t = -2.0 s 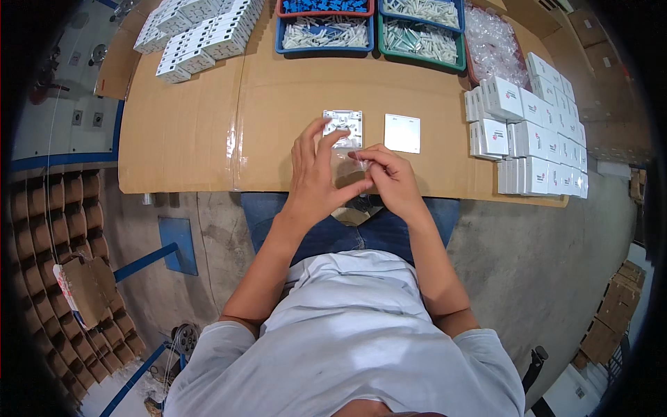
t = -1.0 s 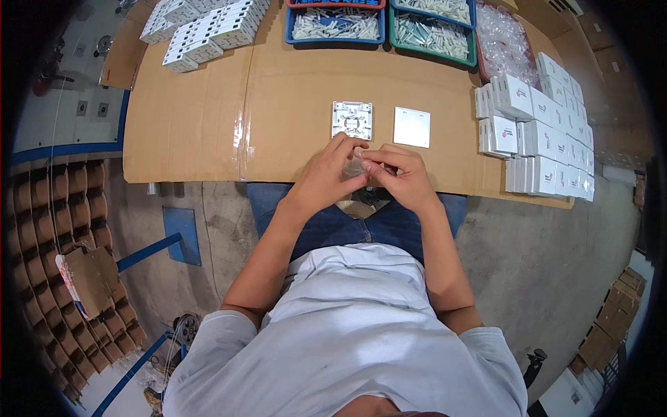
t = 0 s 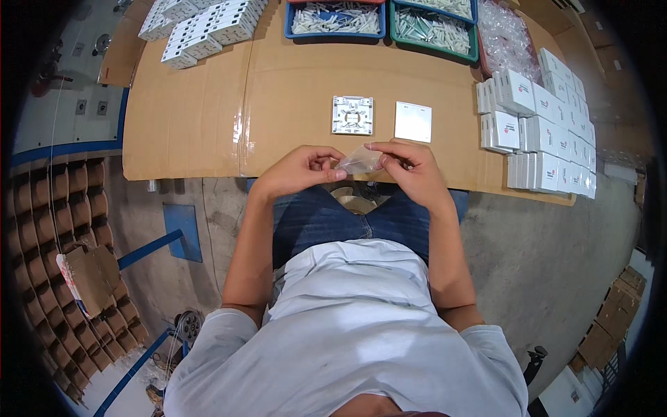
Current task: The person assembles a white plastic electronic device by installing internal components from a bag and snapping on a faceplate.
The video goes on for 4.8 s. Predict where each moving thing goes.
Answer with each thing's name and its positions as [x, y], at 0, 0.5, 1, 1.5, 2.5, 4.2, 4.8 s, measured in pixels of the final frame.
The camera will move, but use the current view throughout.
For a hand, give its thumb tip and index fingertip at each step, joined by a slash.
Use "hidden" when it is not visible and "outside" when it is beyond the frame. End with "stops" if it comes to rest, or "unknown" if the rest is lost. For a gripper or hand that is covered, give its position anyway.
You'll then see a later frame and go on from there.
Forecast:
small clear plastic bag: [360, 161] [357, 160] [358, 150] [361, 147] [342, 133] [359, 157] [339, 154]
left hand: [344, 182]/[350, 167] [370, 179]/[370, 154] [368, 169]/[366, 134] [370, 165]/[361, 125] [356, 146]/[331, 110] [377, 177]/[357, 129] [321, 137]/[355, 134]
right hand: [384, 161]/[368, 148] [377, 163]/[367, 157] [388, 146]/[383, 135] [380, 148]/[362, 157] [362, 154]/[364, 143] [369, 149]/[361, 140] [443, 52]/[448, 46]

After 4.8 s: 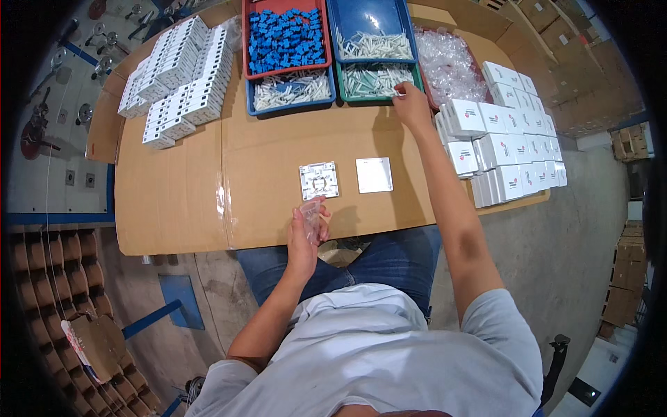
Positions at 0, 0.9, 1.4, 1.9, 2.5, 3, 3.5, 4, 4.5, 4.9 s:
small clear plastic bag: [311, 220] [316, 224] [322, 223] [322, 222] [322, 221] [317, 213] [327, 212] stops
small white plastic pin: hidden hidden hidden hidden [389, 72] [387, 85] [337, 178] [331, 196] hidden hidden
left hand: [292, 209]/[322, 198] [305, 211]/[326, 204] [315, 209]/[330, 202] [315, 209]/[329, 201] [314, 207]/[330, 200] [302, 196]/[329, 189] [308, 189]/[346, 188] [310, 186]/[349, 191] [307, 181]/[348, 193] [306, 183]/[343, 191]
right hand: [390, 97]/[394, 90] [391, 75]/[395, 67] [394, 83]/[390, 81] [390, 82]/[390, 81] [393, 64]/[392, 61] [394, 78]/[390, 74] [346, 177]/[345, 170] [342, 198]/[338, 196] [339, 199]/[339, 199] [337, 194]/[335, 194]

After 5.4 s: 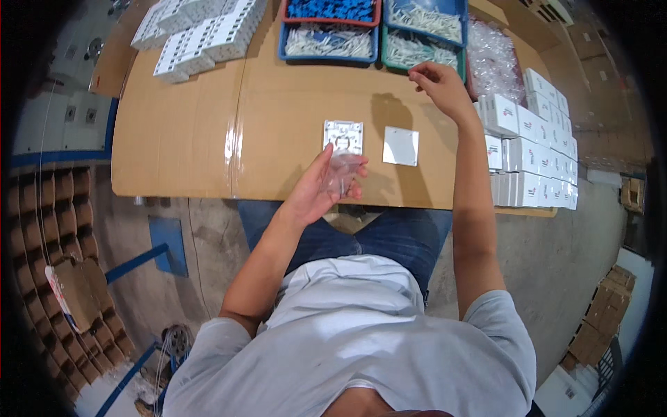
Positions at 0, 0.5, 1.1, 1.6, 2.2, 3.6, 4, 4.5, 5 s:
small clear plastic bag: [341, 174] [342, 194] [351, 191] [349, 183] [354, 175] [372, 155] [360, 165] [351, 166] [348, 163]
small white plastic pin: hidden hidden [439, 18] [434, 50] [364, 154] [376, 170] [356, 177] [347, 181] [344, 177]
left hand: [325, 145]/[364, 161] [334, 165]/[368, 182] [343, 162]/[375, 179] [337, 154]/[372, 170] [340, 145]/[377, 161] [374, 192]/[367, 164] [383, 180]/[363, 139] [368, 176]/[353, 140] [364, 173]/[352, 140]
right hand: [411, 76]/[410, 74] [427, 26]/[425, 21] [437, 16]/[437, 16] [433, 47]/[431, 46] [371, 155]/[372, 147] [390, 150]/[385, 147] [372, 160]/[370, 156] [362, 167]/[362, 162] [359, 164]/[359, 158]

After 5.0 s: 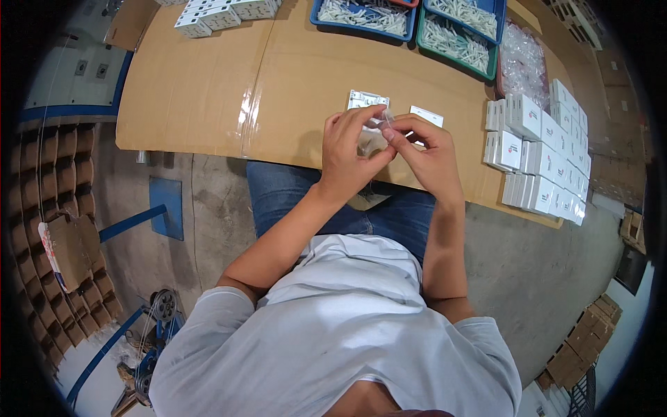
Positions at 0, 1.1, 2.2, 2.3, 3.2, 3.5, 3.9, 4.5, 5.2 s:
small clear plastic bag: [374, 133] [349, 138] [355, 140] [355, 140] [347, 121] [360, 131] [366, 132] [373, 133] [374, 139]
small white plastic pin: [368, 147] [346, 147] [350, 147] [350, 147] [345, 135] [356, 143] [363, 146] [371, 150] [370, 152]
small white plastic pin: hidden hidden [386, 5] [388, 4] [385, 74] [374, 98] [371, 109] hidden hidden
left hand: [388, 147]/[383, 109] [371, 144]/[353, 113] [370, 143]/[355, 111] [370, 142]/[355, 111] [322, 96]/[373, 106] [337, 100]/[383, 113] [340, 99]/[382, 104] [347, 105]/[389, 111] [350, 110]/[391, 122]
right hand: [386, 136]/[386, 129] [374, 24]/[368, 16] [387, 7]/[387, 1] [390, 1]/outside [389, 68]/[383, 62] [381, 96]/[378, 90] [380, 112]/[377, 111] [385, 112]/[380, 105] [415, 80]/[412, 78]

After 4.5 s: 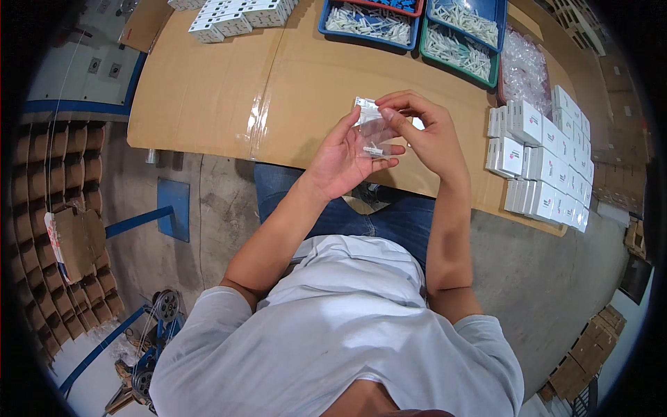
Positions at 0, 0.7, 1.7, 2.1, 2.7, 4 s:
small clear plastic bag: [375, 136] [377, 142] [373, 152] [372, 148] [372, 142] [382, 144]
small white plastic pin: [373, 151] [373, 154] [370, 166] [370, 162] [369, 156] [378, 157]
small white plastic pin: hidden hidden hidden [477, 10] [479, 33] [386, 144]
left hand: [351, 108]/[392, 114] [354, 113]/[393, 125] [356, 129]/[389, 143] unknown
right hand: [387, 114]/[382, 108] [418, 86]/[415, 83] [463, 21]/[463, 17] [473, 8]/[474, 6] [479, 30]/[479, 28] [402, 123]/[399, 120]

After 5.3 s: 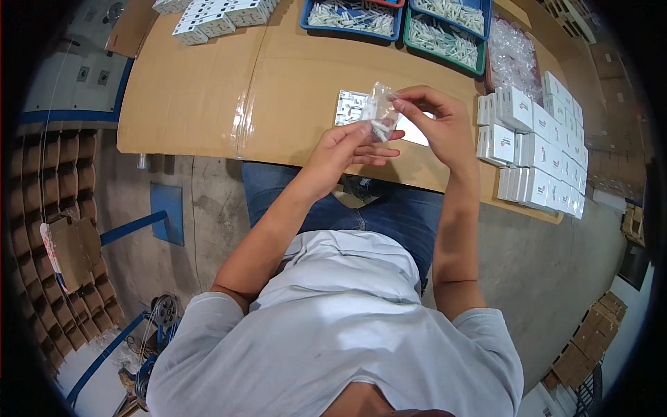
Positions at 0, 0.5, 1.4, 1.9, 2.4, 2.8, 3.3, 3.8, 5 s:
small clear plastic bag: [381, 112] [385, 109] [371, 110] [369, 113] [356, 120] [340, 133] [342, 137] [350, 138] [356, 126]
small white plastic pin: [379, 133] [380, 128] [365, 125] [361, 129] hidden hidden hidden hidden [351, 143]
small white plastic pin: [380, 126] [383, 125] hidden hidden hidden hidden hidden hidden [356, 137]
small white plastic pin: hidden hidden hidden hidden hidden hidden hidden [457, 42] [382, 91]
left hand: [371, 129]/[389, 123] [362, 122]/[385, 127] [391, 125]/[371, 75] [389, 128]/[369, 83] [373, 124]/[360, 99] [357, 134]/[346, 108] [360, 141]/[350, 114] [367, 143]/[358, 116] [331, 91]/[382, 110]
right hand: [399, 104]/[395, 98] [403, 102]/[400, 94] [391, 108]/[386, 101] [393, 108]/[383, 101] [379, 116]/[372, 113] [425, 63]/[424, 57] [454, 48]/[452, 42] [457, 40]/[460, 40] [392, 90]/[396, 82]

